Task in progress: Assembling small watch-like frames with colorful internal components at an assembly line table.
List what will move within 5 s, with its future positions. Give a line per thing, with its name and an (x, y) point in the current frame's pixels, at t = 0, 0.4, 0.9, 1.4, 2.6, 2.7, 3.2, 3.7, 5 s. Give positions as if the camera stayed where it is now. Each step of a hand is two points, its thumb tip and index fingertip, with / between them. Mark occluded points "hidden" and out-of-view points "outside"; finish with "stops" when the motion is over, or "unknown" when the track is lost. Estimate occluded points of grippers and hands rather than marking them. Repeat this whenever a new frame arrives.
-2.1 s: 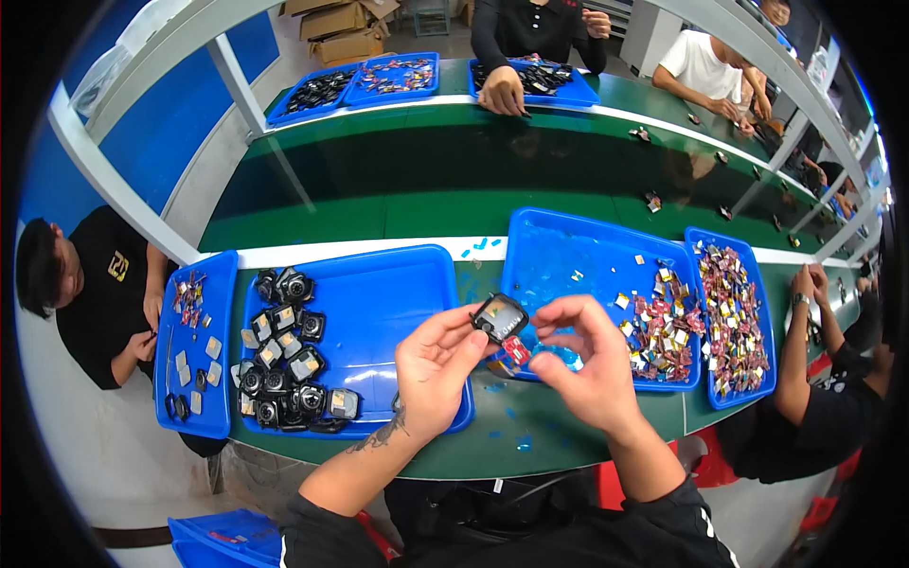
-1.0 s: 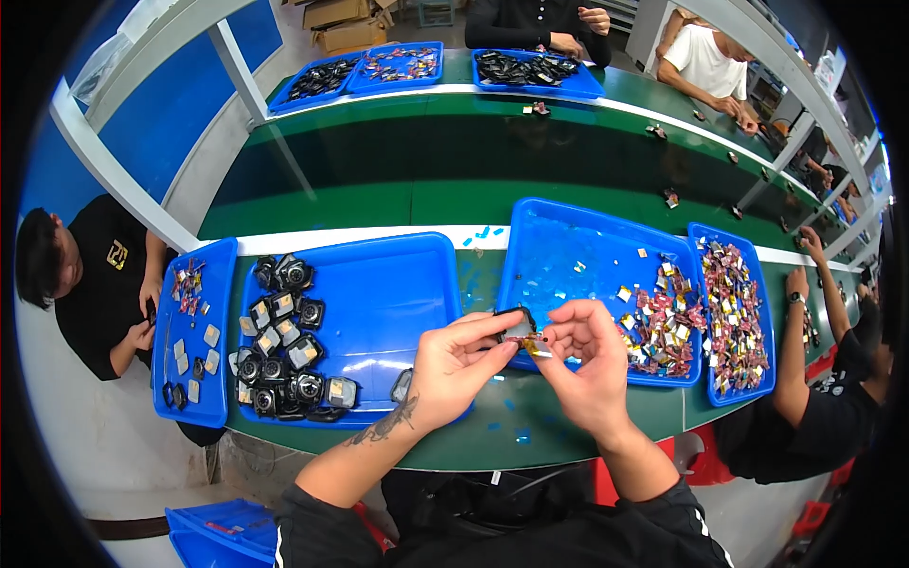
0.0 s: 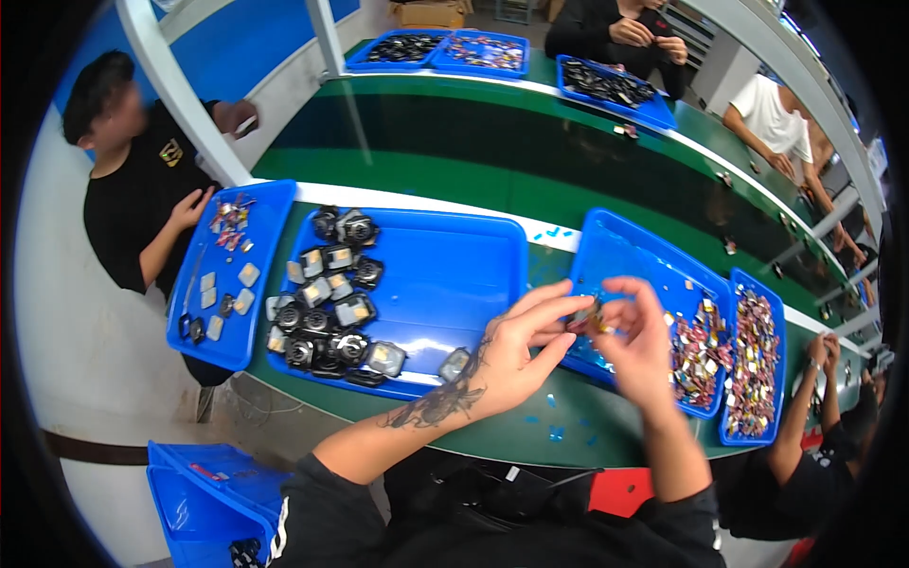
black watch frame: (585, 317) (606, 189) (661, 198) stops
red circuit board with battery: (598, 322) (604, 199) (660, 209) stops
black watch frame: (385, 359) (393, 363) (576, 302) (552, 297) (574, 323) (569, 321) (590, 334) (590, 316) (600, 312)
red circuit board with battery: hidden hidden hidden (687, 346) (597, 343) (594, 339) (608, 340) (593, 334) (596, 339)
left hand: (571, 333)/(586, 307) (393, 364)/(392, 346) (570, 302)/(571, 287) (553, 308)/(549, 270) (588, 357)/(592, 349) (585, 349)/(589, 341) (586, 345)/(597, 341) (576, 337)/(588, 292) (571, 322)/(571, 276)
right hand: (588, 330)/(603, 289) (595, 206)/(615, 188) (579, 308)/(572, 307) (679, 353)/(690, 349) (601, 335)/(612, 333) (598, 342)/(611, 340) (610, 343)/(607, 333) (598, 327)/(597, 311) (553, 359)/(566, 322)

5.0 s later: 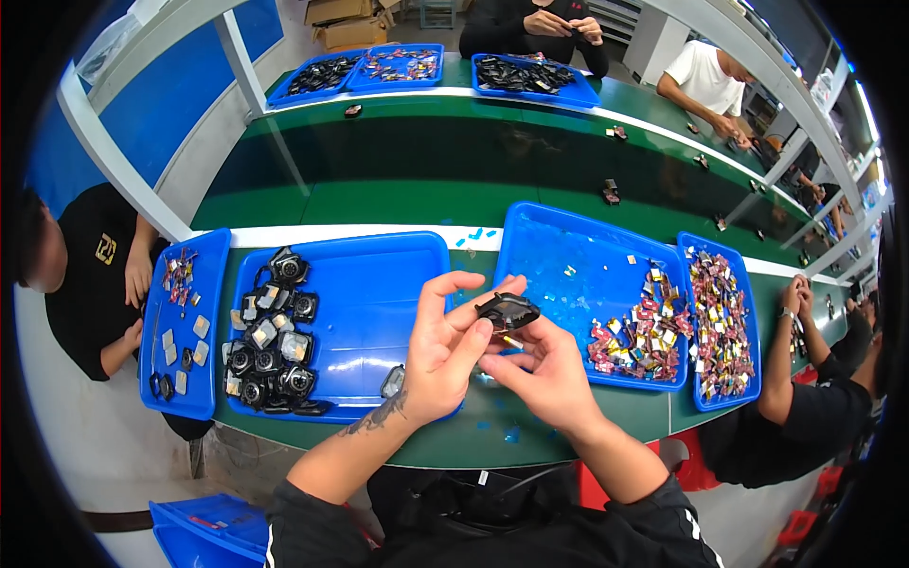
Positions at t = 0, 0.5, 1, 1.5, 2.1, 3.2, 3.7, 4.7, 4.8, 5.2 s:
black watch frame: (507, 311) (498, 326) (519, 336) (523, 333) (486, 331) (612, 196) stops
red circuit board with battery: (507, 339) (514, 359) (535, 355) (512, 340) (502, 328) (620, 204) stops
black watch frame: (295, 346) (295, 346) (295, 346) (295, 346) (295, 346) (473, 306) (461, 303) (477, 331) (474, 331) (473, 324)
red circuit board with battery: hidden hidden hidden hidden hidden (652, 288) (618, 306) (519, 331) (520, 334) (506, 344)
left hand: (486, 324)/(478, 278) (497, 347)/(515, 324) (510, 367)/(517, 346) (515, 357)/(528, 319) (498, 348)/(485, 281) (475, 294)/(475, 281) (490, 337)/(499, 314) (513, 360)/(512, 342) (510, 362)/(511, 344) (509, 361)/(506, 347)
right hand: (482, 363)/(489, 323) (535, 360)/(533, 349) (543, 354)/(540, 343) (531, 352)/(554, 337) (528, 329)/(535, 294) (647, 296)/(655, 290) (621, 295)/(614, 296) (520, 329)/(507, 316) (523, 332)/(508, 318) (517, 356)/(518, 345)

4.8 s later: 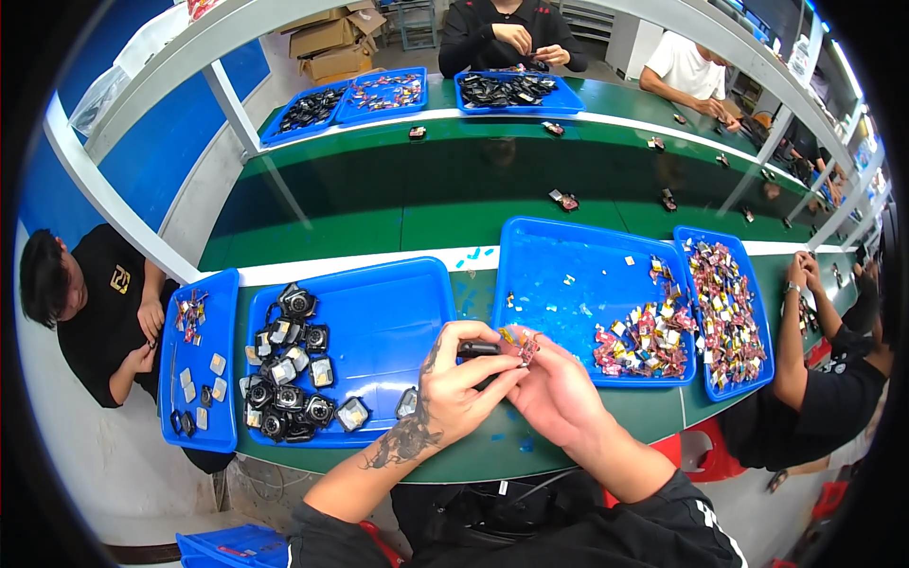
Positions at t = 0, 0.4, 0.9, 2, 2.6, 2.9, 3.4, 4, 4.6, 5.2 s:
black watch frame: (477, 348) (476, 341) (484, 354) (478, 335) (498, 319) (508, 322) (507, 330) (494, 323) (505, 341) (490, 362)
red circuit board with battery: (523, 346) (511, 357) (515, 356) (513, 347) (506, 353) (515, 358) (513, 361) (507, 351) (529, 368) (524, 380)
left hand: (516, 374)/(514, 357) (513, 374)/(510, 360) (511, 376)/(511, 363) (509, 359)/(511, 352) (491, 345)/(492, 300) (500, 349)/(503, 305) (498, 357)/(504, 312) (480, 340)/(482, 300) (508, 375)/(520, 350) (503, 374)/(518, 361)
right hand: (526, 344)/(510, 333) (520, 368)/(520, 358) (521, 356)/(520, 364) (532, 354)/(523, 340) (506, 340)/(506, 330) (509, 339)/(509, 331) (509, 344)/(517, 340) (551, 335)/(545, 323) (540, 355)/(532, 352) (567, 342)/(567, 328)

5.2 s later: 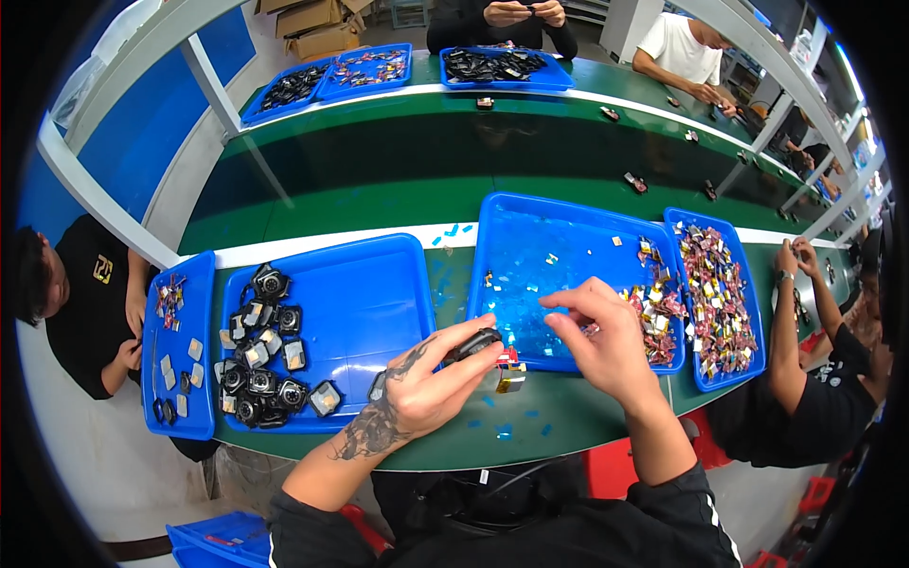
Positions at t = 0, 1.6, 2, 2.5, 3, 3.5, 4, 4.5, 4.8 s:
black watch frame: (473, 345) (494, 340) (491, 337) (526, 170) (615, 170) stops
red circuit board with battery: (508, 364) (518, 347) (511, 344) (526, 182) (617, 181) stops
black watch frame: (325, 398) (325, 398) (325, 398) (325, 398) (325, 398) (313, 400) (448, 341) (480, 313) (476, 311)
red circuit board with battery: hidden hidden hidden hidden hidden hidden hidden (662, 270) (539, 340)
left hand: (484, 359)/(499, 346) (495, 362)/(502, 319) (490, 357)/(478, 299) (459, 344)/(469, 323) (411, 323)/(413, 309) (326, 412)/(311, 387) (448, 325)/(441, 315) (487, 328)/(491, 287) (515, 363)/(515, 331)
right hand: (554, 326)/(553, 312) (516, 349)/(532, 313) (509, 348)/(526, 308) (520, 186)/(544, 166) (555, 378)/(551, 362) (556, 408)/(548, 394) (622, 274)/(616, 254) (665, 276)/(664, 270) (551, 324)/(548, 316)

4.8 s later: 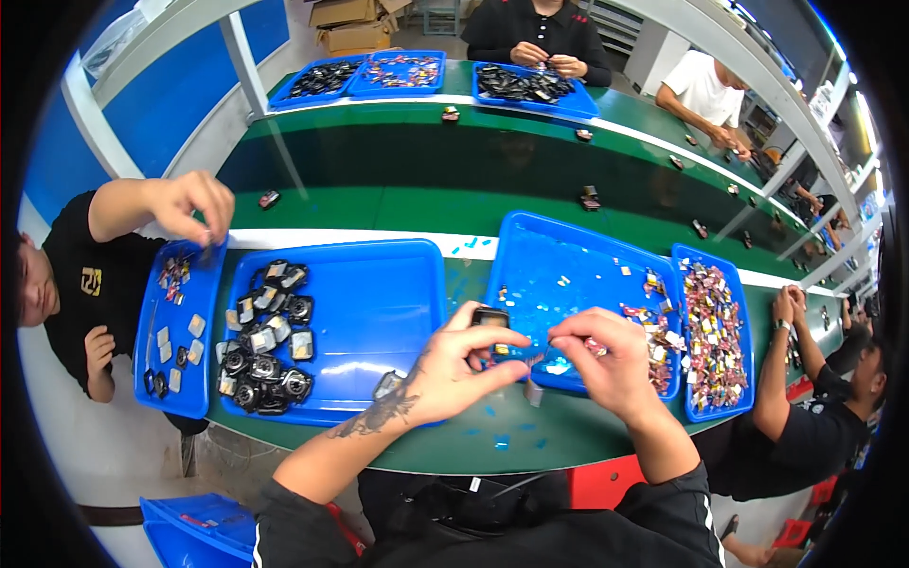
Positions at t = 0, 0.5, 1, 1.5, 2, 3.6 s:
black watch frame: (490, 321) (473, 331) (502, 328) (485, 335) (497, 340) (505, 318)
red circuit board with battery: (547, 355) (494, 356) (527, 349) (512, 360) (494, 350) (503, 354)
left hand: (522, 374)/(524, 343) (486, 362)/(490, 350) (521, 361)/(521, 349) (508, 369)/(510, 357) (479, 358)/(476, 360) (497, 346)/(507, 308)
right hand: (559, 341)/(558, 333) (504, 349)/(496, 350) (540, 321)/(535, 334) (523, 347)/(515, 356) (510, 331)/(515, 339) (511, 333)/(515, 328)

